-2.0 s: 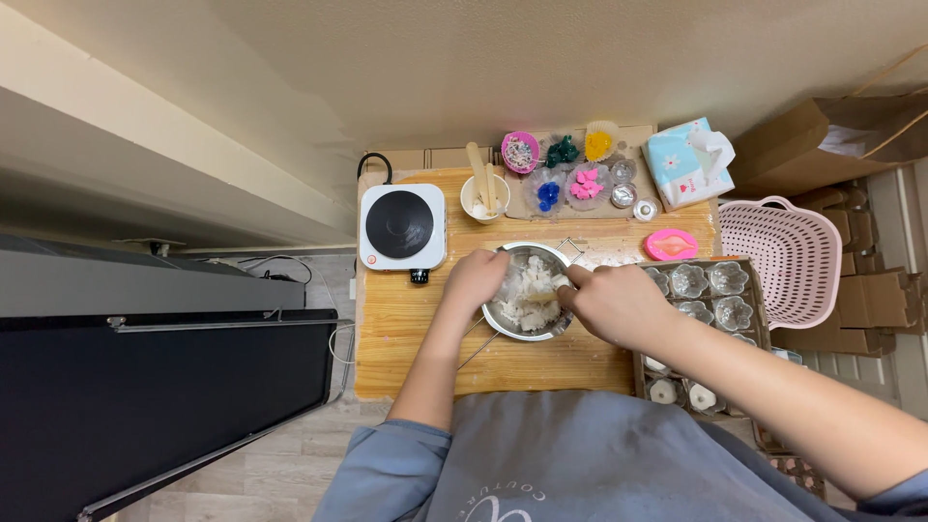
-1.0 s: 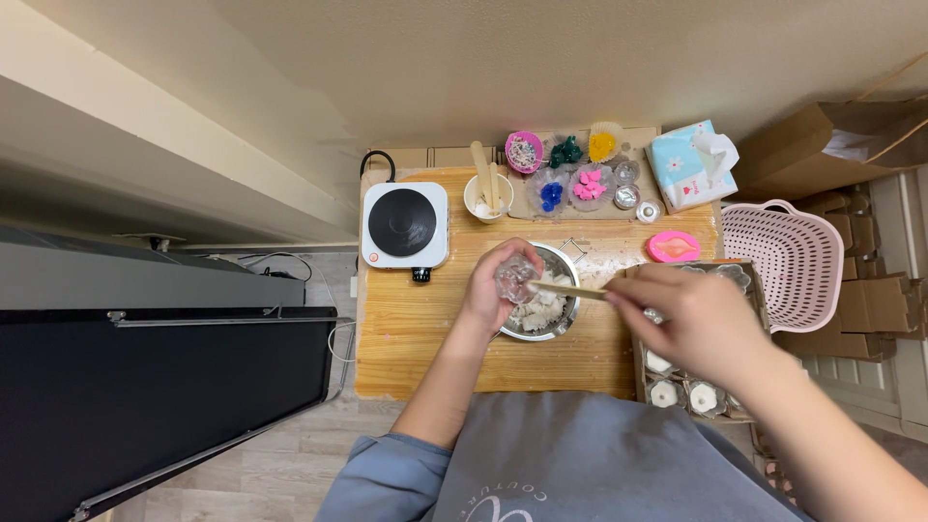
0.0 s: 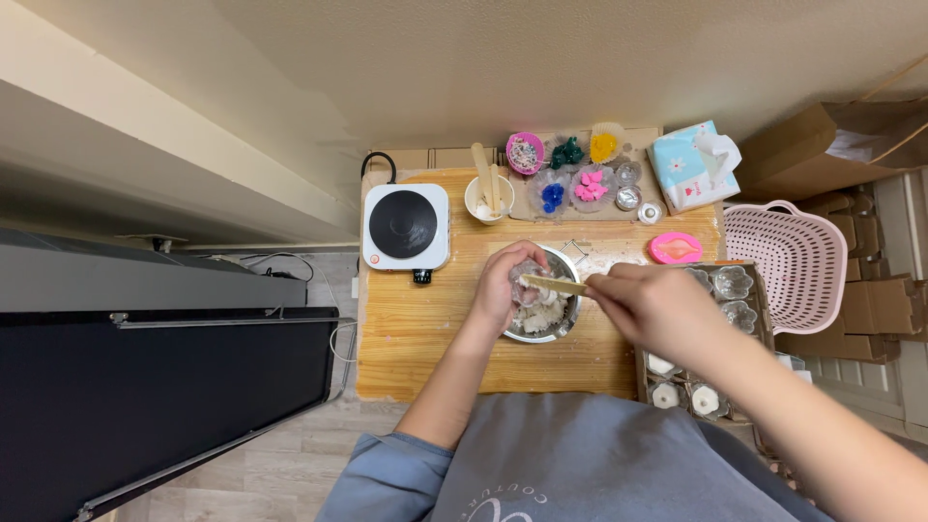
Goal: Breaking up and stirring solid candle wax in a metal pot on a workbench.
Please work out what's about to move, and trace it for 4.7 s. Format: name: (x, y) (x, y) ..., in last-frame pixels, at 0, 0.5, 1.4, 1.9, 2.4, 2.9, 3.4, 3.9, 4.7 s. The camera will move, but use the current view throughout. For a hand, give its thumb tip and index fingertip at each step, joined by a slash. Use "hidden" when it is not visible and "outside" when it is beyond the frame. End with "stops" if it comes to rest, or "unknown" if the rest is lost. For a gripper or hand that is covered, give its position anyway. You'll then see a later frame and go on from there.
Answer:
wooden craft stick: (557, 286) (549, 297) (551, 287) (560, 287) (554, 294) (561, 298) (579, 298) (582, 297) (572, 319)
flower-shaped glass candle cup: (526, 281) (528, 282) (529, 281) (519, 277) (493, 264) (473, 265) (477, 268) (483, 274) (536, 291)
left hand: (520, 249)/(538, 263) (522, 254)/(539, 265) (510, 251)/(530, 254) (504, 252)/(522, 256) (466, 266)/(486, 241) (482, 288)/(470, 245) (491, 288)/(473, 248) (495, 298)/(478, 260) (545, 319)/(537, 275)
right hand: (593, 301)/(591, 288) (587, 306)/(582, 297) (589, 300)/(583, 296) (602, 301)/(589, 304) (586, 313)/(577, 296) (589, 320)/(579, 298) (597, 320)/(593, 300) (601, 318)/(604, 310) (588, 337)/(592, 328)

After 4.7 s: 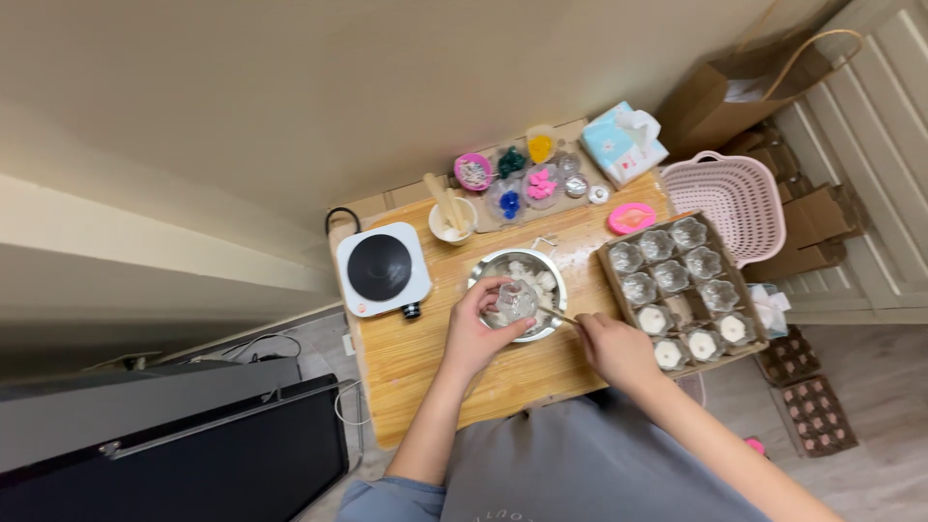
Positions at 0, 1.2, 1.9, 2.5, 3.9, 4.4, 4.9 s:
wooden craft stick: (558, 315) (733, 275) (729, 272) (690, 265) (568, 312) (556, 322) (561, 322)
flower-shaped glass candle cup: (516, 300) (704, 309) stops
flower-shaped glass cup with white wax: (652, 319) (652, 319) (652, 319) (670, 313) (539, 305) (530, 309) (536, 313)
left hand: (532, 324)/(513, 285) (693, 333)/(693, 295) (647, 335)/(659, 305) (680, 336)/(673, 292) (569, 318)/(523, 287) (551, 321)/(535, 286) (551, 323)/(544, 296)
right hand: (578, 328)/(579, 318) (745, 307)/(730, 312) (743, 305)/(727, 310) (711, 298)/(696, 308) (612, 326)/(595, 310) (594, 336)/(589, 324) (595, 334)/(583, 321)

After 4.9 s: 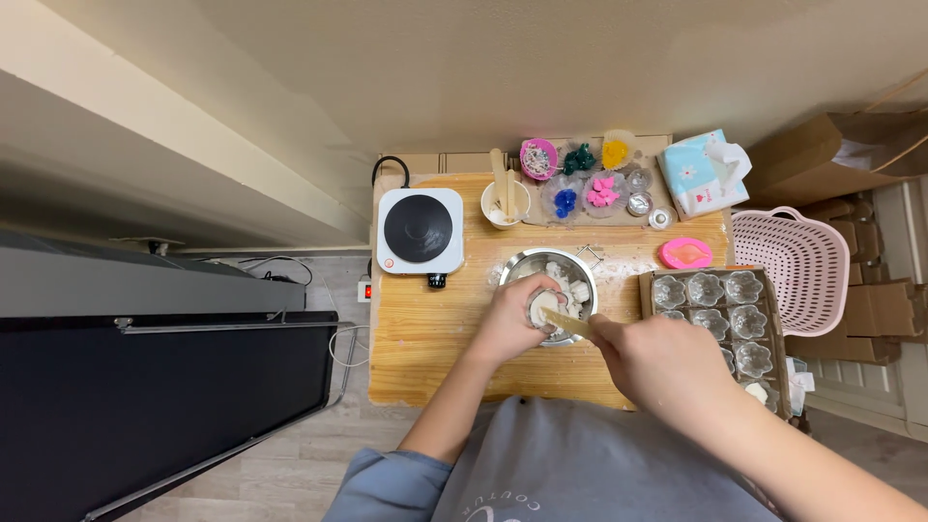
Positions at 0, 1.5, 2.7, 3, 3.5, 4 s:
wooden craft stick: (568, 323) (560, 319) (570, 301) (586, 317) (575, 302) (565, 321)
flower-shaped glass cup with white wax: (545, 309) (547, 306) (530, 292) (527, 288) (539, 293) (542, 308)
left hand: (557, 323)/(558, 295) (559, 321)/(557, 302) (525, 306)/(521, 276) (546, 310)/(538, 271) (549, 309)/(550, 275) (547, 320)/(553, 290)
right hand: (600, 345)/(591, 329) (577, 330)/(574, 319) (602, 328)/(596, 316) (606, 328)/(601, 319) (606, 321)/(609, 309) (600, 340)/(590, 324)

